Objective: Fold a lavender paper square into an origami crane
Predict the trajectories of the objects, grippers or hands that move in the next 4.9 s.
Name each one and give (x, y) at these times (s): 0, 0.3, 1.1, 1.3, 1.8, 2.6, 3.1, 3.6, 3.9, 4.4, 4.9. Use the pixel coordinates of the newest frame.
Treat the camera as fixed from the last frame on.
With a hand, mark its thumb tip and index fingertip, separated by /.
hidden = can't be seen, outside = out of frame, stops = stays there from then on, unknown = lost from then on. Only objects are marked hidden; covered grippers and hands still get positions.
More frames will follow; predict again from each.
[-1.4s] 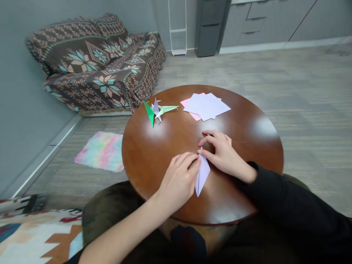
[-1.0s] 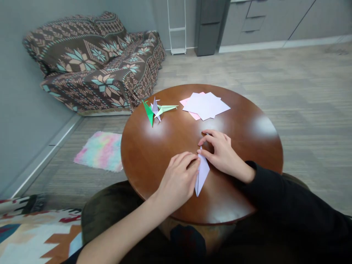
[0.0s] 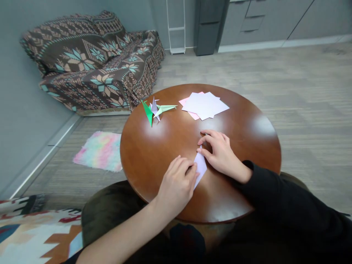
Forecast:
left hand: (197, 172)/(200, 169) (197, 173)/(199, 170) (195, 173)/(200, 166) (196, 173)/(200, 168) (197, 173)/(201, 158) (195, 175)/(202, 158) (196, 176)/(202, 158) (196, 176)/(202, 158) (197, 175)/(202, 160) (196, 169)/(201, 163) (197, 172)/(201, 164)
right hand: (199, 148)/(199, 146) (200, 149)/(199, 147) (201, 145)/(200, 144) (205, 142)/(203, 141) (203, 150)/(203, 147) (203, 150)/(204, 149) (200, 149)/(202, 146) (205, 139)/(204, 141) (202, 145)/(203, 144) (201, 149)/(201, 147) (204, 159)/(202, 161)

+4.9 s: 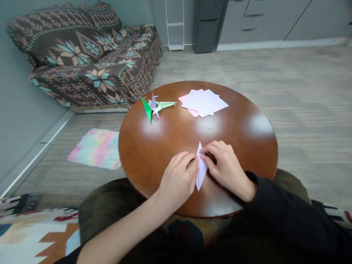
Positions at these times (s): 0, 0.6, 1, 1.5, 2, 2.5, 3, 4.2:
folded lavender origami paper: (201, 166) (201, 167) (200, 167) (201, 167) (200, 169) (200, 169) (201, 168) (188, 158)
left hand: (197, 168)/(201, 161) (198, 169)/(202, 163) (197, 170)/(202, 163) (196, 170)/(198, 165) (191, 176)/(194, 179) (196, 176)/(195, 169) (194, 177)/(194, 174) (192, 155)/(192, 156)
right hand: (203, 155)/(202, 158) (204, 156)/(202, 162) (204, 156)/(202, 162) (198, 153)/(202, 155) (196, 154)/(203, 157) (197, 153)/(203, 156) (200, 153)/(203, 156) (199, 151)/(198, 147)

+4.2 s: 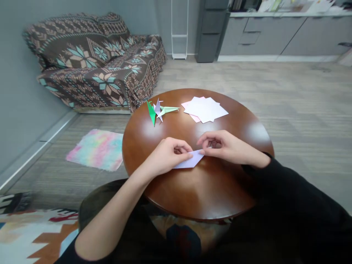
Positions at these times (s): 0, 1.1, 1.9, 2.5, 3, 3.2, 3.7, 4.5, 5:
folded lavender origami paper: (190, 159) (187, 152) (191, 165) (190, 166) (185, 171) (179, 169) (182, 172) (185, 159) (188, 157)
left hand: (194, 157)/(194, 158) (192, 148)/(188, 150) (198, 155)/(191, 161) (197, 154)/(191, 160) (197, 161)/(190, 165) (193, 159)/(190, 164) (191, 165)/(190, 169) (191, 150)/(189, 157) (192, 151)/(192, 155)
right hand: (200, 153)/(199, 149) (195, 140)/(198, 144) (191, 146)/(194, 148) (191, 152)/(195, 151) (192, 151)/(196, 153) (194, 155)/(197, 158) (196, 162)/(198, 165) (189, 148)/(195, 149) (190, 146)/(195, 148)

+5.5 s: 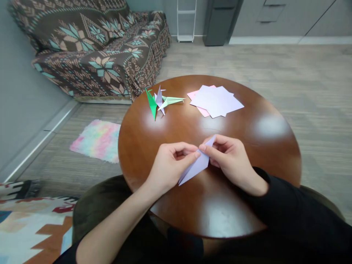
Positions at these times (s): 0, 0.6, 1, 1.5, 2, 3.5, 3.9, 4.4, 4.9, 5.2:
folded lavender origami paper: (197, 163) (197, 163) (207, 153) (199, 133) (196, 142) (190, 141) (202, 149) (201, 164) (201, 165) (207, 171)
left hand: (204, 156)/(202, 154) (202, 157)/(194, 160) (193, 157)/(189, 162) (199, 153)/(196, 130) (201, 154)/(199, 147) (195, 150)/(180, 146) (182, 140)/(175, 120) (216, 167)/(214, 165) (214, 164)/(212, 165) (219, 170)/(214, 171)
right hand: (198, 149)/(203, 152) (201, 149)/(205, 154) (218, 133)/(221, 137) (213, 134)/(217, 136) (206, 156)/(207, 150) (199, 155)/(213, 150) (211, 153)/(222, 138) (205, 159)/(210, 150) (204, 152)/(205, 154) (202, 155)/(206, 159)

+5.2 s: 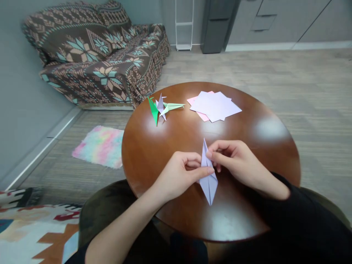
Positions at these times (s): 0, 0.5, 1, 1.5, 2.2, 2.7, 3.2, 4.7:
folded lavender origami paper: (207, 174) (196, 164) (194, 144) (193, 155) (194, 155) (194, 155) (198, 156) (201, 154)
left hand: (219, 172)/(214, 173) (199, 169)/(205, 169) (194, 151)/(188, 140) (190, 157)/(190, 161) (190, 153)/(189, 158) (191, 154)/(193, 155) (194, 157)/(197, 162) (201, 172)/(207, 163)
right hand: (202, 158)/(207, 161) (206, 160)/(209, 152) (207, 151)/(210, 153) (209, 158)/(207, 163) (201, 155)/(207, 161) (201, 154)/(207, 157) (216, 156)/(218, 161) (207, 179)/(213, 178)

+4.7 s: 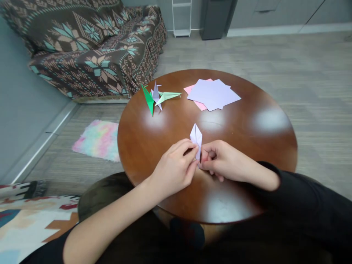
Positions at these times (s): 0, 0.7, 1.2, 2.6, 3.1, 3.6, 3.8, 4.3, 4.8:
folded lavender origami paper: (197, 143) (197, 143) (197, 143) (197, 143) (197, 143) (200, 145) (208, 152) (205, 160) (202, 162)
left hand: (197, 161)/(203, 152) (196, 161)/(203, 153) (198, 160)/(203, 154) (194, 157)/(203, 152) (197, 156)/(203, 153) (199, 163)/(203, 157) (197, 164)/(206, 161) (199, 167)/(200, 158) (202, 165)/(202, 156)
right hand: (202, 168)/(208, 166) (205, 169)/(209, 170) (204, 166)/(211, 167) (198, 157)/(208, 160) (198, 159)/(207, 159) (204, 156)/(216, 159) (210, 142)/(209, 144) (209, 166)/(206, 161) (210, 169)/(201, 168)

